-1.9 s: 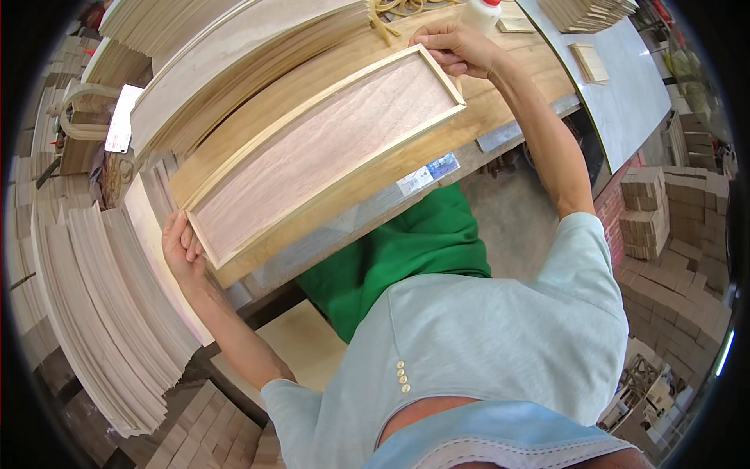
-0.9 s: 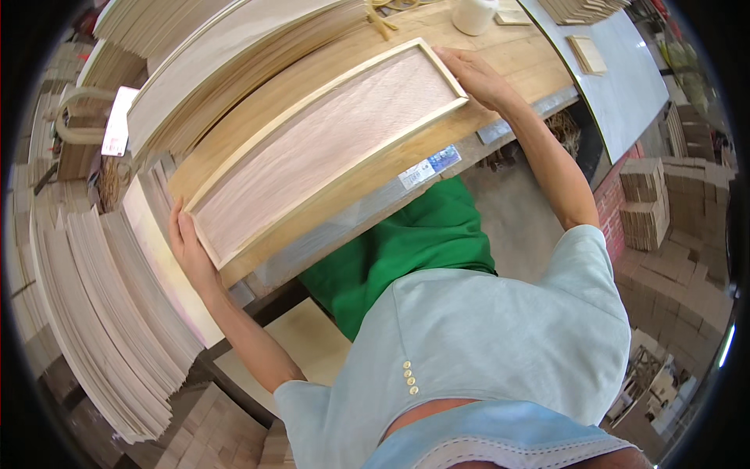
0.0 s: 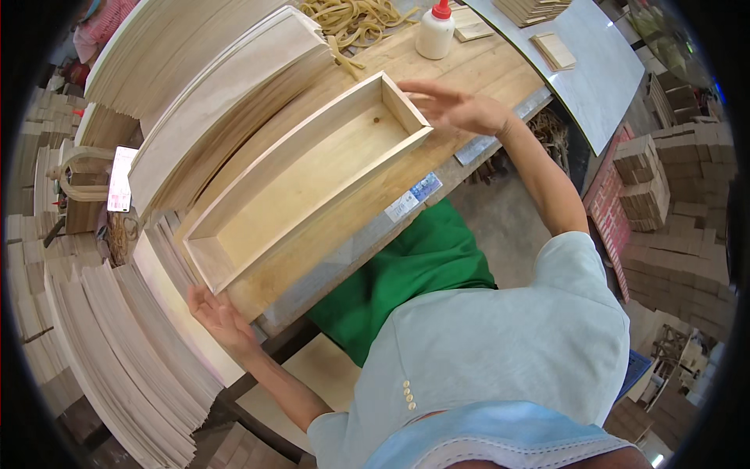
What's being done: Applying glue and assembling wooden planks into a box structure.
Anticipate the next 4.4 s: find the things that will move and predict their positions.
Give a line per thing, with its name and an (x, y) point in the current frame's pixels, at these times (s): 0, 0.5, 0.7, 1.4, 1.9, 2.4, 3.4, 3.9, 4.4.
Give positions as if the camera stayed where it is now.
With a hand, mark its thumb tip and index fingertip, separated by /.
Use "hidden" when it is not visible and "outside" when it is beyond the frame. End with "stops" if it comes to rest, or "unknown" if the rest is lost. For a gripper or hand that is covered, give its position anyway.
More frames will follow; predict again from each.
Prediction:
long wooden box: (305, 182) (305, 182) (305, 182) (305, 182) (305, 182) (305, 182) (305, 182) (305, 182) (312, 197)
yellow rubber band: hidden hidden hidden (333, 221) (290, 181) hidden hidden hidden hidden
left hand: (218, 301)/(193, 285) (240, 300)/(226, 287) (216, 302)/(192, 287) (230, 301)/(213, 269) (205, 270)/(195, 244) (187, 249)/(194, 239) (256, 296)/(193, 241) (250, 298)/(188, 244) (251, 304)/(200, 240)
right hand: (430, 116)/(397, 79) (351, 51)/(355, 48) (368, 6)/(370, 10) (433, 113)/(420, 104) (413, 74)/(396, 57) (396, 59)/(389, 69) (417, 137)/(370, 71) (399, 110)/(374, 55) (424, 137)/(361, 85)

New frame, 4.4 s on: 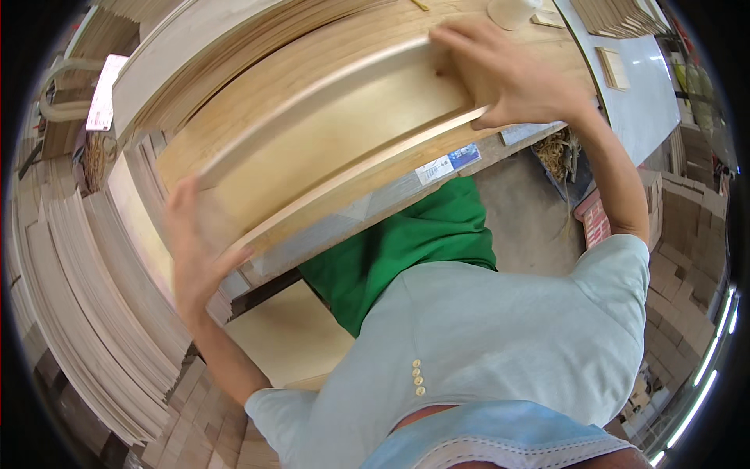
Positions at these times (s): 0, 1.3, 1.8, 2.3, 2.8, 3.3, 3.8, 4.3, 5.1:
long wooden box: (337, 135) (333, 143) (337, 139) (323, 125) (343, 141) (344, 146) (346, 136) (365, 137) (342, 137)
left hand: (241, 249)/(190, 168) (276, 233)/(246, 137) (363, 227)/(327, 144) (396, 210)/(371, 128) (263, 242)/(225, 145) (268, 236)/(235, 141) (254, 224)/(200, 152) (209, 241)/(191, 221) (203, 250)/(206, 216)
right hand: (482, 104)/(437, 26) (441, 129)/(380, 60) (440, 129)/(378, 61) (440, 132)/(379, 61) (463, 117)/(413, 45) (453, 120)/(399, 52) (448, 99)/(421, 23) (480, 46)/(461, 46) (476, 34)/(457, 33)

